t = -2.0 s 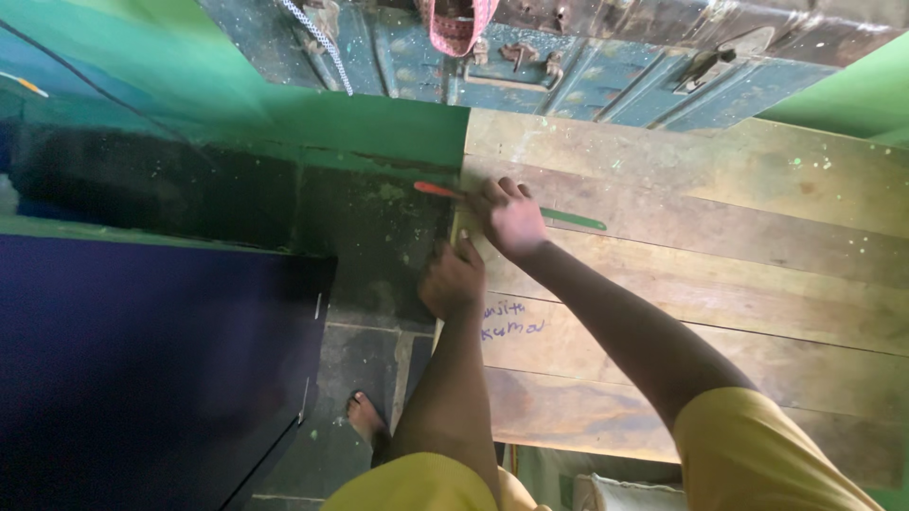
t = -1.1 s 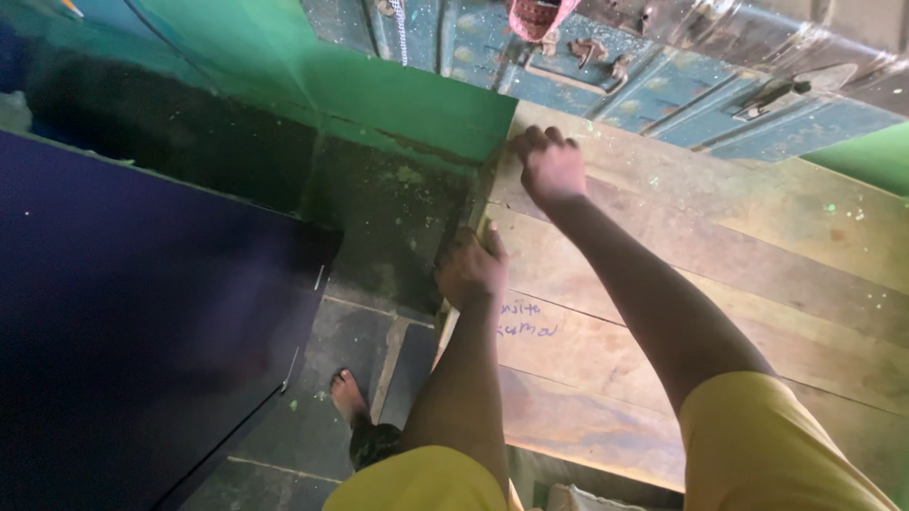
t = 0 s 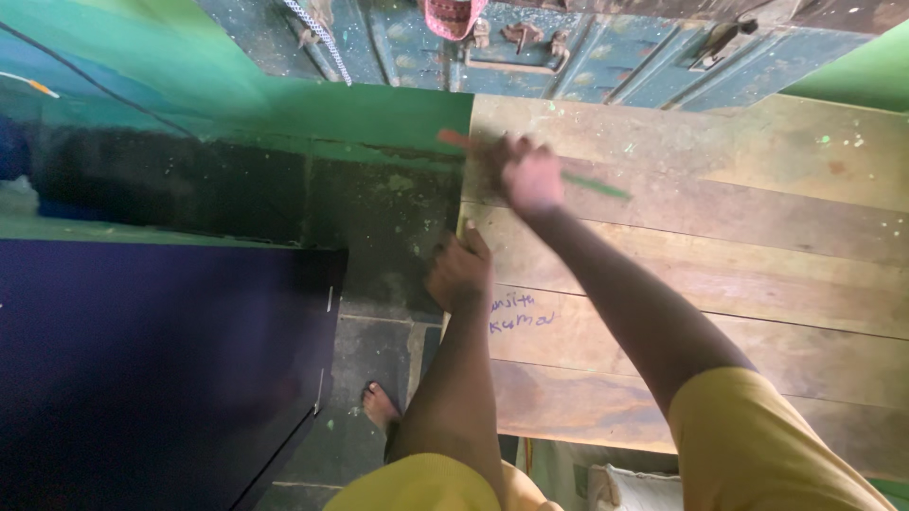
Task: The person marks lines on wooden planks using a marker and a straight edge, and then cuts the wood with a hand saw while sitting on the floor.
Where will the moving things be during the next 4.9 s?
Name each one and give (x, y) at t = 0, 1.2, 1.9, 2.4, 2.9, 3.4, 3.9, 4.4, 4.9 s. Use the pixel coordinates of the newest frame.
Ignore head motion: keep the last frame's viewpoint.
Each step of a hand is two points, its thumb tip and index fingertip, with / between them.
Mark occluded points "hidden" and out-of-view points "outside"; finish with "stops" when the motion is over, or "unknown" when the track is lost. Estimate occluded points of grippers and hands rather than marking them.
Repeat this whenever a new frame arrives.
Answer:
red and green hacksaw blade: (534, 166) (609, 218) (573, 368) (734, 338) (585, 357) (605, 370) (644, 384) (594, 397) (685, 400)
left hand: (470, 224)/(456, 249) (470, 223)/(460, 246) (462, 232)/(446, 252) (459, 228)/(444, 255) (461, 226)/(444, 252) (461, 228)/(449, 255) (457, 225)/(442, 248) (455, 226)/(432, 248) (461, 223)/(442, 250)
right hand: (512, 170)/(506, 152) (571, 225)/(561, 206) (562, 366)/(565, 345) (734, 316)/(737, 324) (573, 340)/(587, 320) (606, 347)/(608, 335) (640, 352)/(645, 352) (597, 376)/(600, 359) (686, 382)/(706, 343)

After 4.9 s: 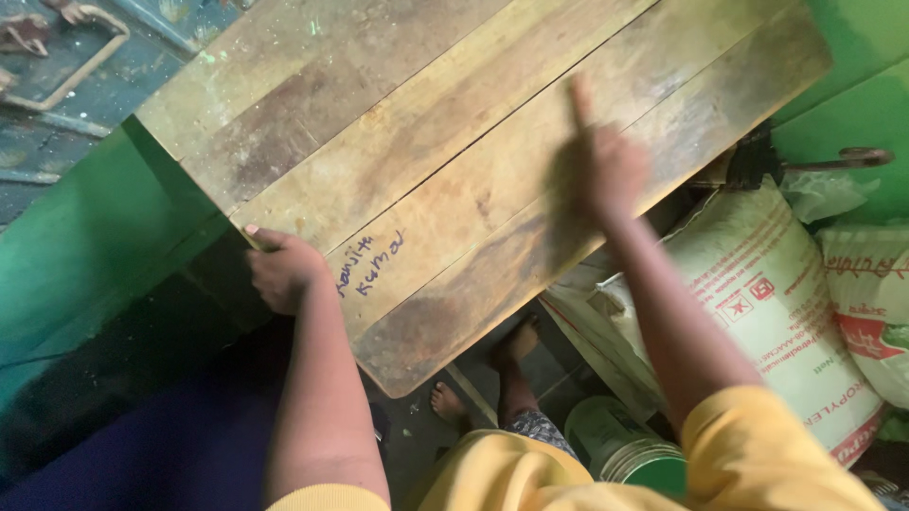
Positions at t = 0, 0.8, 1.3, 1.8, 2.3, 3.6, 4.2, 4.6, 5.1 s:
red and green hacksaw blade: (602, 168) (678, 140) (424, 297) (653, 136) (465, 273) (653, 155) (656, 147) (518, 282) (698, 150)
left hand: (247, 229)/(275, 255) (245, 226)/(280, 248) (243, 220)/(274, 242) (253, 218)/(284, 238) (243, 216)/(276, 239) (253, 220)/(275, 247) (252, 220)/(274, 240) (244, 209)/(266, 236) (256, 175)/(215, 181)
right hand: (592, 150)/(579, 96) (653, 91)/(669, 98) (411, 281)/(411, 270) (643, 92)/(651, 101) (447, 260)/(442, 246) (638, 119)/(651, 120) (638, 137)/(654, 133) (495, 268)/(491, 256) (681, 126)/(677, 123)

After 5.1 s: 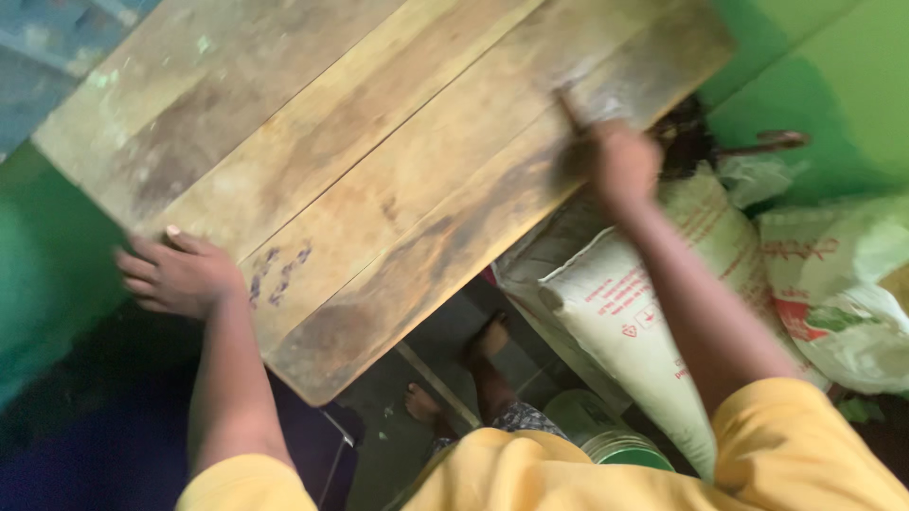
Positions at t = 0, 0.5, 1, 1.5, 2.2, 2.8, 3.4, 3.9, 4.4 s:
red and green hacksaw blade: (619, 163) (652, 145) (575, 182) (587, 172) (572, 195) (604, 166) (614, 144) (691, 78) (647, 130)
left hand: (176, 224)/(135, 233) (491, 128)/(451, 87) (483, 130)/(447, 87) (478, 128)/(445, 87) (475, 126)/(448, 88) (477, 129)/(450, 91) (479, 128)/(450, 89) (483, 130)/(457, 89) (486, 134)/(459, 95)
right hand: (602, 141)/(598, 138) (622, 117)/(632, 113) (564, 168)/(555, 155) (572, 176)/(558, 147) (557, 185)/(552, 167) (576, 148)/(574, 131) (584, 129)/(583, 101) (658, 54)/(660, 19) (621, 111)/(623, 112)

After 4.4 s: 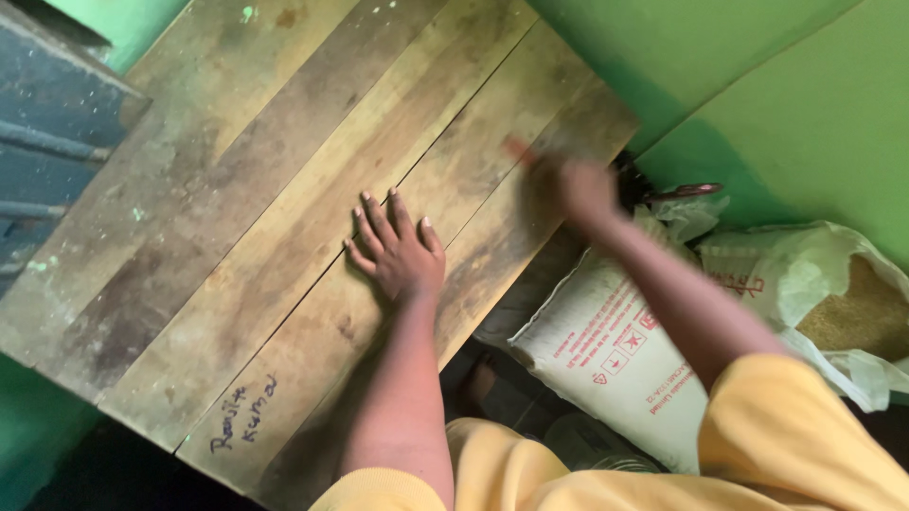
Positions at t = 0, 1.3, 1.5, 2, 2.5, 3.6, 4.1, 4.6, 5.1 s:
red and green hacksaw blade: (582, 185) (549, 261) (597, 181) (464, 304) (359, 427) (351, 443) (383, 376) (417, 417) (398, 461)
left hand: (422, 220)/(390, 188) (415, 213)/(385, 180) (418, 215)/(386, 181) (344, 287)/(317, 254) (158, 418)/(127, 431) (148, 400)/(197, 383) (161, 398)/(205, 383) (172, 394)/(207, 387) (167, 398)/(205, 394)
right hand: (555, 169)/(557, 168) (521, 260)/(510, 244) (555, 161)/(565, 159) (442, 288)/(436, 275) (330, 424)/(319, 414) (313, 447)/(307, 437) (363, 360)/(353, 348) (389, 377)/(399, 372) (358, 434)/(364, 425)

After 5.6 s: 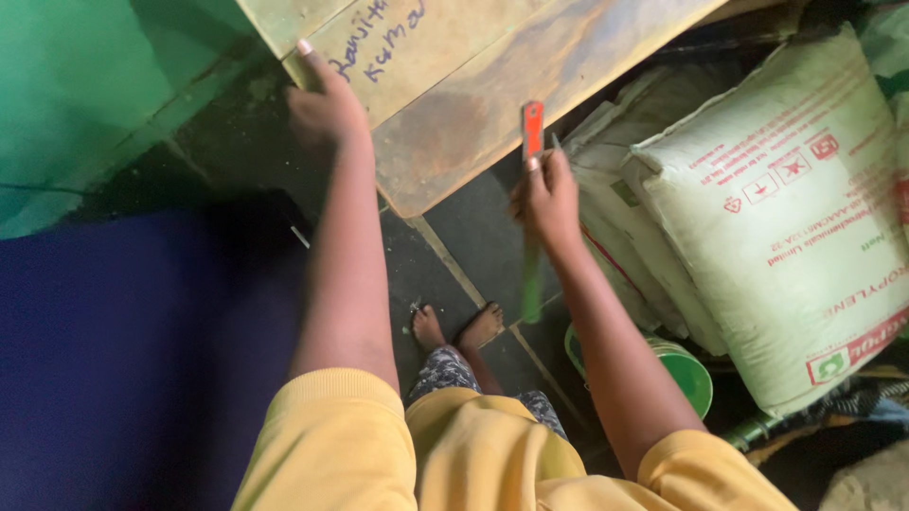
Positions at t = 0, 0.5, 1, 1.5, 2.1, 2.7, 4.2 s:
red and green hacksaw blade: (533, 212) (525, 221) (536, 218) (538, 196) (525, 200) (508, 221) (519, 137)
left hand: (307, 47)/(323, 82) (309, 46)/(327, 80) (314, 48)/(331, 77) (315, 32)/(335, 66) stops
right hand: (531, 160)/(529, 168) (491, 182)/(494, 178) (512, 165)/(517, 166) (513, 151)/(514, 154) (497, 143)/(508, 160) (461, 192)/(469, 193) (496, 98)/(482, 54)

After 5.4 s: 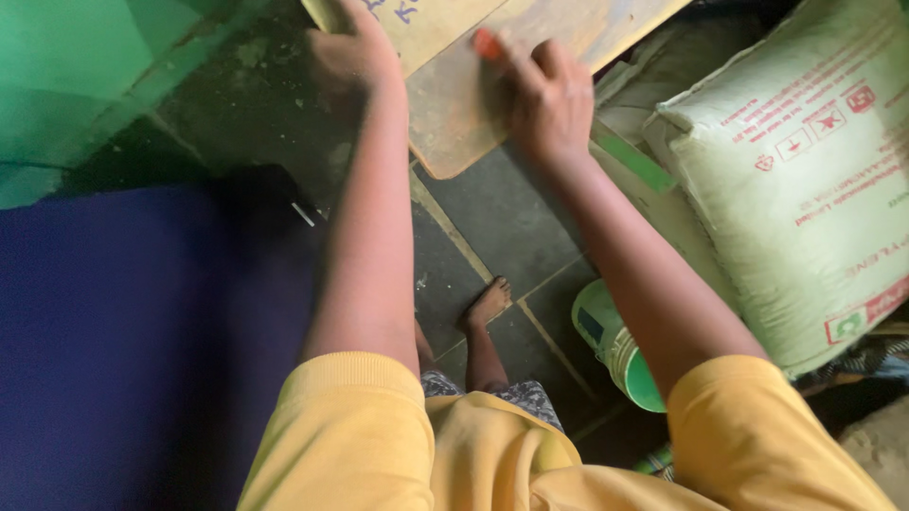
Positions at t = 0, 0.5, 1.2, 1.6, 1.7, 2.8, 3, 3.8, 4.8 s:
red and green hacksaw blade: (575, 114) (543, 137) (546, 146) (612, 95) (594, 106) (575, 138) (565, 142) hidden (644, 8)
left hand: outside/(346, 41) outside/(336, 38) outside/(331, 41) outside/(337, 43) outside/(335, 40) outside/(334, 40) outside/(334, 41) outside/(324, 35) outside/(326, 34)
right hand: (497, 75)/(485, 42) (481, 115)/(454, 77) (475, 119)/(441, 100) (556, 59)/(534, 22) (549, 66)/(526, 28) (494, 104)/(495, 80) (495, 112)/(482, 88) unknown

